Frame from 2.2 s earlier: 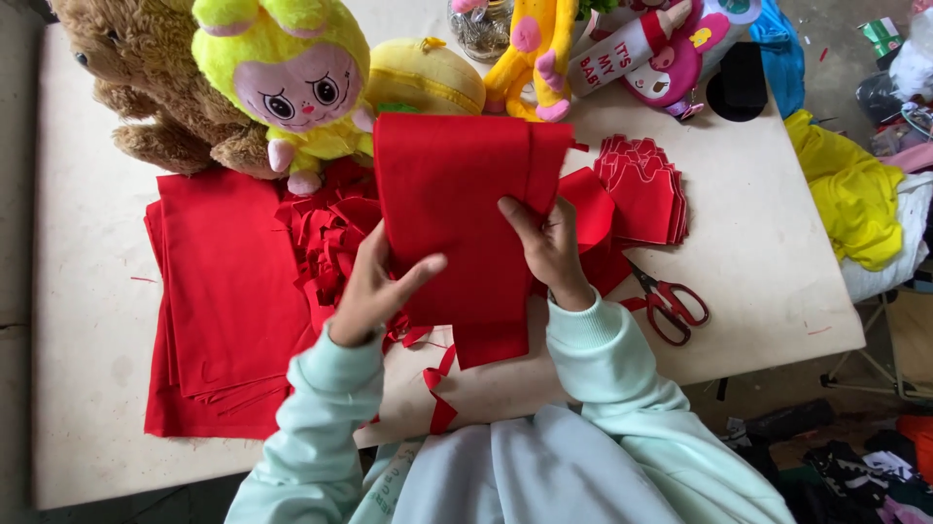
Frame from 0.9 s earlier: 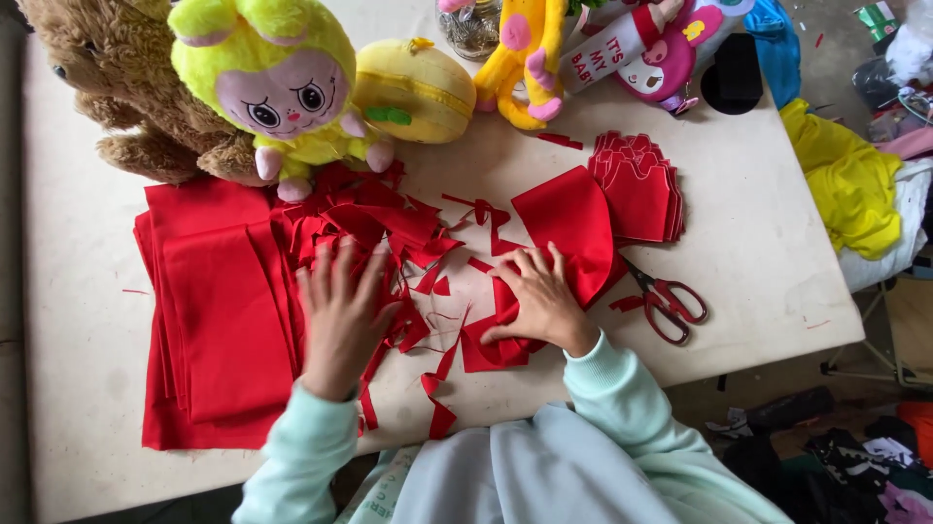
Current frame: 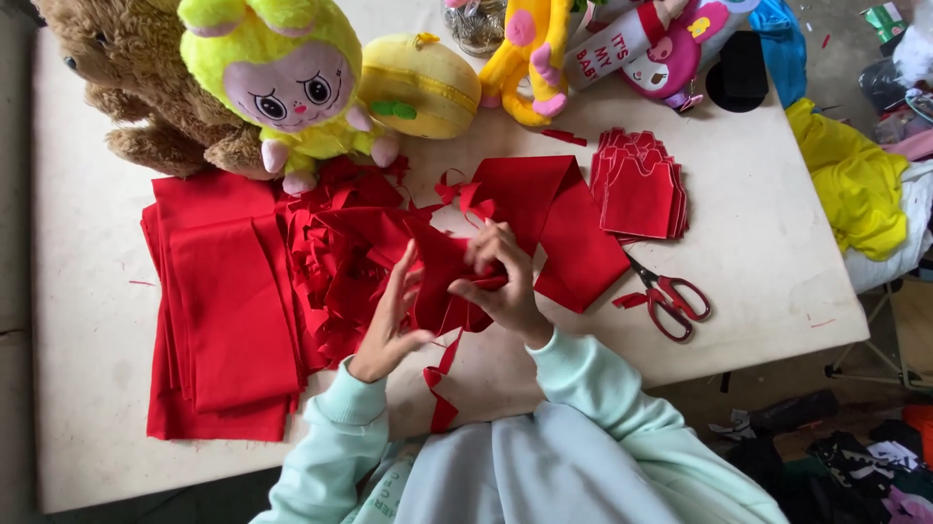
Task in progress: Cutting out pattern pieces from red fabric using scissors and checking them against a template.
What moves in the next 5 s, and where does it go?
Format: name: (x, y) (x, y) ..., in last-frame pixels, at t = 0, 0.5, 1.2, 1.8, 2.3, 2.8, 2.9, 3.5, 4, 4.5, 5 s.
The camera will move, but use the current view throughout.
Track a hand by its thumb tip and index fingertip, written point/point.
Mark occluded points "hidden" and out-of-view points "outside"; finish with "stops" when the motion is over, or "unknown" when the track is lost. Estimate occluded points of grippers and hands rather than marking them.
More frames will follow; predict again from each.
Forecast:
long red fabric strip: (503, 247) (463, 264) (459, 280) (475, 271) (467, 218) (466, 201) (462, 195) (460, 163) (474, 171) (472, 185) (439, 196)
left hand: (436, 345)/(408, 246) (362, 264)/(351, 266) (384, 267)/(384, 263) (432, 210)/(433, 205) (432, 191)/(431, 172) (453, 200)/(449, 196) (439, 172)/(431, 173) (447, 187)/(448, 193) (466, 218)/(464, 234) (407, 204)/(422, 209) (364, 181)/(383, 179)
right hand: (447, 288)/(481, 277) (526, 228)/(530, 199) (514, 299)/(520, 292) (490, 305)/(473, 263) (492, 222)/(489, 204) (501, 240)/(504, 207) (493, 276)/(488, 221) (487, 203)/(488, 205) (468, 186)/(505, 214) (522, 179)/(533, 185) (444, 346)/(449, 290)

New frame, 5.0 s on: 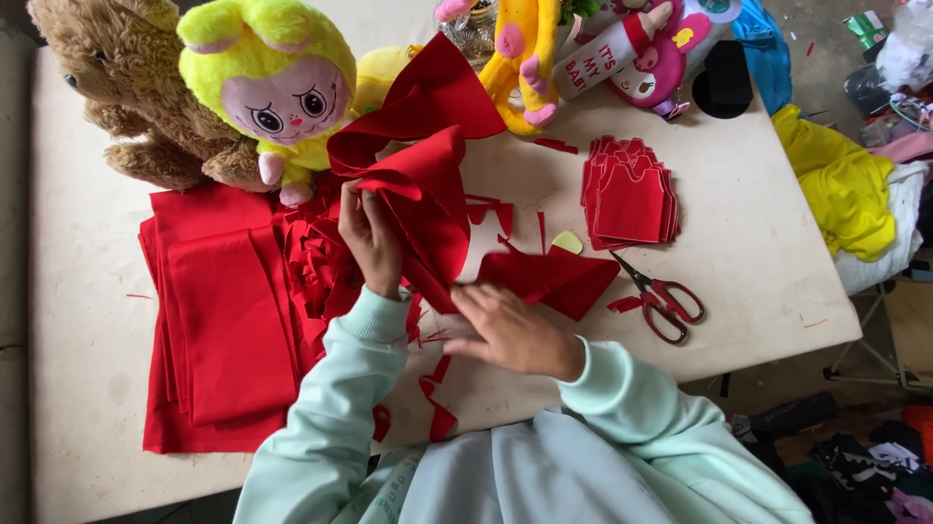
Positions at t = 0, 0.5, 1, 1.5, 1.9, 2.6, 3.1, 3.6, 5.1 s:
long red fabric strip: (434, 204) (465, 190) (467, 187) (459, 183) (463, 218) (461, 223) (478, 239) (479, 257) (464, 202)
left hand: (361, 190)/(380, 188) (410, 198)/(428, 177) (481, 251)/(436, 250) (383, 202)/(399, 200) (385, 205)/(394, 203) (435, 254)/(438, 203) (402, 230)/(410, 258) (431, 234)/(421, 231) (402, 171)/(405, 158)
right hand: (441, 351)/(446, 296) (456, 224)/(474, 192) (475, 189)/(469, 193) (471, 177)/(495, 143) (504, 248)/(498, 207) (496, 237)/(519, 169) (534, 194)/(546, 148) (496, 188)/(537, 133) (493, 226)/(509, 185)

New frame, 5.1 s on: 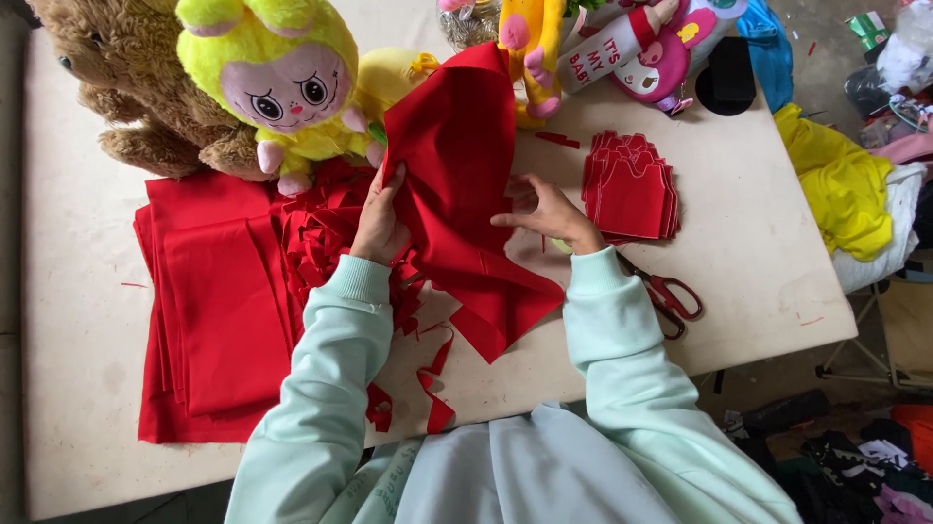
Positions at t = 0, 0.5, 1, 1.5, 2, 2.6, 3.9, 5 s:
long red fabric strip: (464, 196) (480, 181) (477, 182) (474, 203) (472, 196) (471, 189) (468, 186) (473, 203)
left hand: (401, 163)/(405, 151) (460, 238)/(456, 237) (456, 227)/(450, 242) (415, 213)/(398, 217) (480, 311)/(475, 243) (471, 288)/(474, 243) (425, 218)/(440, 231) (424, 300)/(467, 263)
right hand: (493, 222)/(510, 180) (536, 141)/(541, 131) (519, 130)/(509, 111) (529, 158)/(570, 116) (484, 291)/(478, 254) (516, 242)/(514, 233) (459, 314)/(480, 304) (452, 291)/(459, 286)

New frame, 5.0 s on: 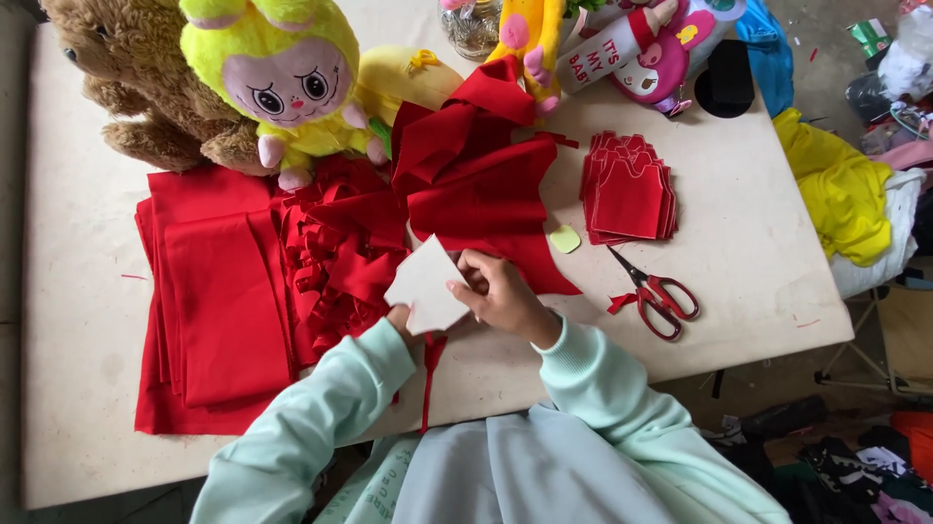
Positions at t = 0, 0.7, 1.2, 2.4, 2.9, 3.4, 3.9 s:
white pattern template: (429, 285) (525, 244) (543, 230) (497, 285) (525, 283) (548, 204) (504, 272)
curly red fabric offcut: (432, 364) (425, 362) (427, 322) hidden hidden hidden hidden
left hand: (423, 297)/(467, 262) (428, 364)/(443, 302) (408, 285)/(420, 240) (457, 280)/(450, 265) (404, 250)/(405, 233) (487, 312)/(478, 249) (487, 301)/(476, 245)
right hand: (452, 286)/(458, 281) (550, 250)/(554, 256) (573, 240)/(571, 233) (528, 274)/(525, 271) (549, 261)/(545, 262) (566, 220)/(573, 226) (528, 300)/(515, 294)

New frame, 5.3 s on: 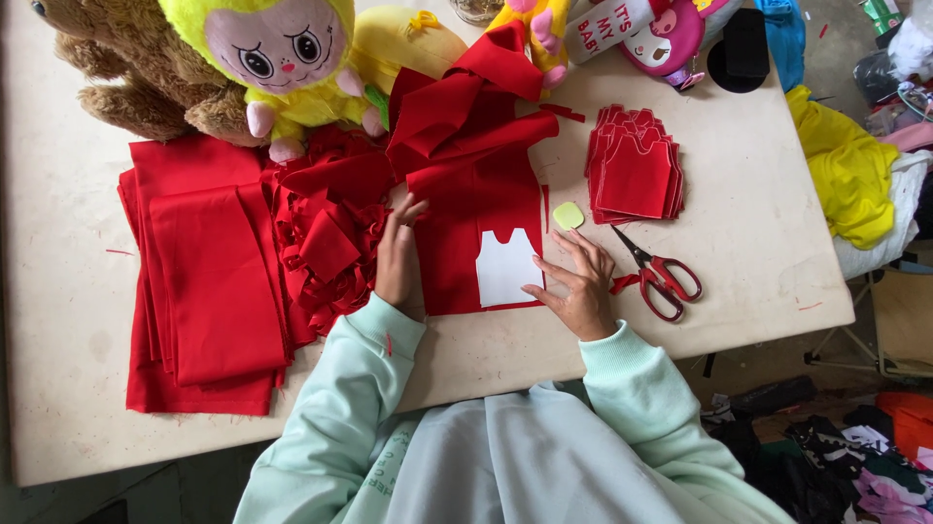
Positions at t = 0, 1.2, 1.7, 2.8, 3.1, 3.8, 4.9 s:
left hand: (405, 229)/(410, 193) (365, 220)/(397, 192) stops
right hand: (522, 287)/(532, 260) (521, 289)/(534, 260) (523, 290)/(535, 259) (523, 288)/(533, 259) (536, 270)/(521, 249) (512, 287)/(528, 250) (524, 279)/(523, 255)

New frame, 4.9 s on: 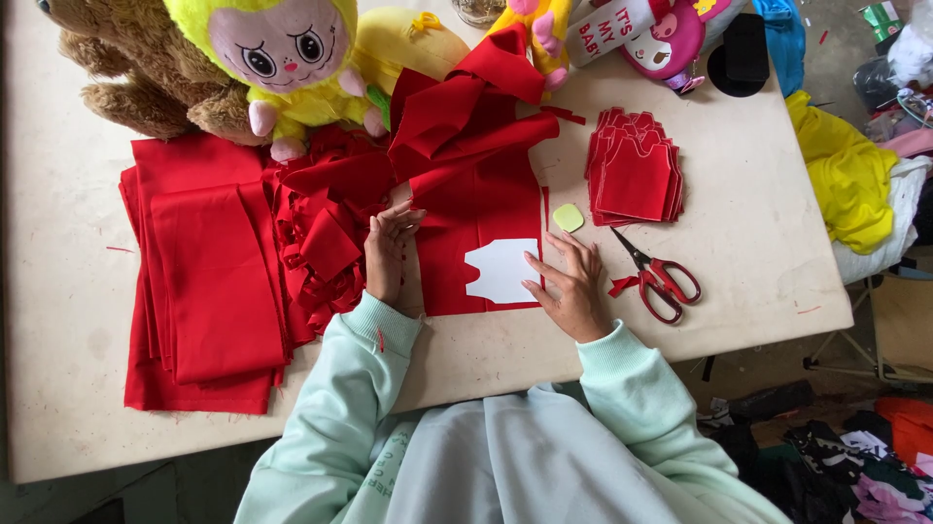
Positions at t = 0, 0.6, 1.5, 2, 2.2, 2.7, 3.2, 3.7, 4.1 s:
left hand: (370, 219)/(409, 203) (370, 218)/(408, 202) (374, 220)/(411, 204) (384, 222)/(413, 206) (402, 225)/(415, 206) (426, 231)/(433, 222) (499, 294)/(507, 281) (491, 289)/(467, 238) (496, 294)/(444, 229)

